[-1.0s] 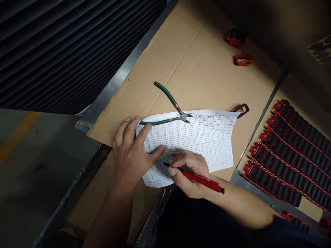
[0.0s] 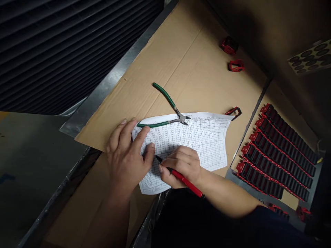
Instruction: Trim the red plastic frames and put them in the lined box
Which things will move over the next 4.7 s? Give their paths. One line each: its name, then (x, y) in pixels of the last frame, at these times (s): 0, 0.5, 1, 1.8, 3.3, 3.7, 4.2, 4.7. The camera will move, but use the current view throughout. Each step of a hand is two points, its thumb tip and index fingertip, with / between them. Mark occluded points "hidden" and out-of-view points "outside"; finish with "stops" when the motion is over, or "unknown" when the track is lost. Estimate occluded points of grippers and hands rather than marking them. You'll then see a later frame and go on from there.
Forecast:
red and black pen: (180, 177) (191, 148) (181, 154) (185, 152) (197, 184) (174, 192) (178, 189) (180, 191)
right hand: (160, 165)/(161, 167) (169, 141)/(172, 145) (159, 143)/(162, 147) (163, 143)/(165, 147) (179, 184)/(174, 181) (153, 188)/(149, 182) (157, 184)/(157, 182) (158, 188)/(158, 185)

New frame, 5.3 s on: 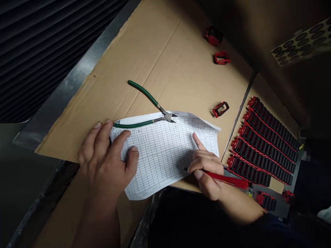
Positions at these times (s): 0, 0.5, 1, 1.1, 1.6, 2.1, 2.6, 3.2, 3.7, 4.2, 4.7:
red and black pen: (218, 177) (204, 182) (194, 190) (190, 199) (166, 166) (166, 162) (165, 160) (167, 160) (158, 194) (172, 195) (170, 192)
right hand: (196, 174)/(189, 180) (181, 183)/(178, 191) (170, 186)/(165, 197) (164, 194)/(159, 204) (144, 162)/(144, 161) (144, 152)/(147, 156) (144, 150)/(147, 154) (145, 150)/(149, 154) (145, 189)/(139, 188) (153, 191)/(146, 185) (157, 189)/(147, 184)

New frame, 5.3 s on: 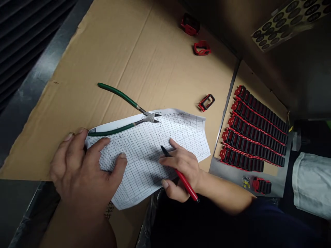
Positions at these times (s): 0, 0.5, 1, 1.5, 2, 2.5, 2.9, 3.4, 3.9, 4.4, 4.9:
red and black pen: (180, 175) (158, 156) (149, 171) (151, 169) (153, 205) (149, 202) (167, 189) (150, 210) (156, 164) (150, 171) (152, 169)
left hand: (124, 154)/(112, 137) (120, 162)/(109, 143) (118, 162)/(109, 143) (119, 161)/(109, 143) (120, 159)/(110, 141) (120, 158)/(112, 139) (120, 159)/(112, 139) (122, 159)/(112, 137) (119, 163)/(110, 142) (117, 165)/(108, 143) (116, 164)/(108, 143)
right hand: (165, 183)/(158, 166) (132, 157)/(133, 158) (126, 161)/(125, 166) (127, 160)/(129, 166) (130, 209)/(127, 205) (134, 201)/(121, 199) (152, 190)/(143, 181) (126, 211)/(120, 205) (130, 163)/(134, 166) stops

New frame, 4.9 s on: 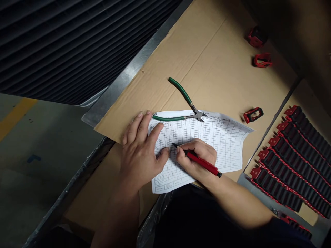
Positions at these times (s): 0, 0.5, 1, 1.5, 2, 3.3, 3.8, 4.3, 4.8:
red and black pen: (197, 159) (200, 192) (193, 192) (198, 196) (199, 195) (198, 164) (197, 162) (205, 158) (203, 149)
printed paper form: (197, 147) (194, 147) (192, 147) (192, 147) (197, 146) (197, 147) (196, 147) (197, 147) (202, 153)
left hand: (163, 145)/(162, 126) (167, 145)/(166, 123) (168, 144)/(167, 122) (167, 146)/(168, 122) (165, 146)/(167, 124) (164, 146)/(163, 126) (164, 146)/(163, 125) (164, 147)/(163, 126) (168, 154)/(161, 131)
right hand: (177, 146)/(180, 152) (182, 191)/(178, 182) (176, 187)/(172, 184) (181, 193)/(178, 188) (181, 190)/(178, 184) (177, 150)/(181, 154) (176, 149)/(179, 154) (184, 147)/(186, 151) (205, 158)/(198, 135)

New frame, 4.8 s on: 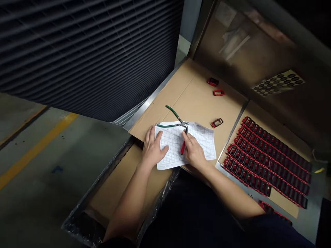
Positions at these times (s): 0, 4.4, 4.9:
left hand: (166, 146)/(162, 132) (185, 188)/(181, 183) (185, 188)/(181, 183)

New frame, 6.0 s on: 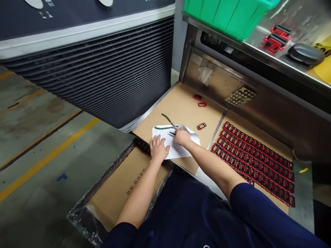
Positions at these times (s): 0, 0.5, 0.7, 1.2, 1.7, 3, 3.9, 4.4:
red and black pen: (175, 136) (175, 123) (176, 120) (178, 113) hidden (265, 138) (329, 190) (313, 195)
printed paper form: (175, 142) (175, 142) (177, 146) (176, 149) (178, 156) (217, 147) (238, 158) (241, 167)
green-handled cutting pliers: (168, 123) (167, 122) (171, 117) (171, 115) (169, 115) (172, 112) stops
left hand: (168, 146)/(165, 139) (168, 143)/(162, 137) (168, 144)/(164, 137) (168, 142)/(164, 136) (170, 145)/(167, 141) (188, 115)/(183, 121) (226, 117)/(220, 118) (230, 123)/(222, 128)
right hand: (172, 135)/(175, 132) (172, 127)/(174, 124) (175, 124)/(177, 121) (175, 116)/(177, 114) (170, 122)/(171, 119) (257, 138)/(253, 139) (326, 178)/(306, 182) (311, 183)/(293, 176)

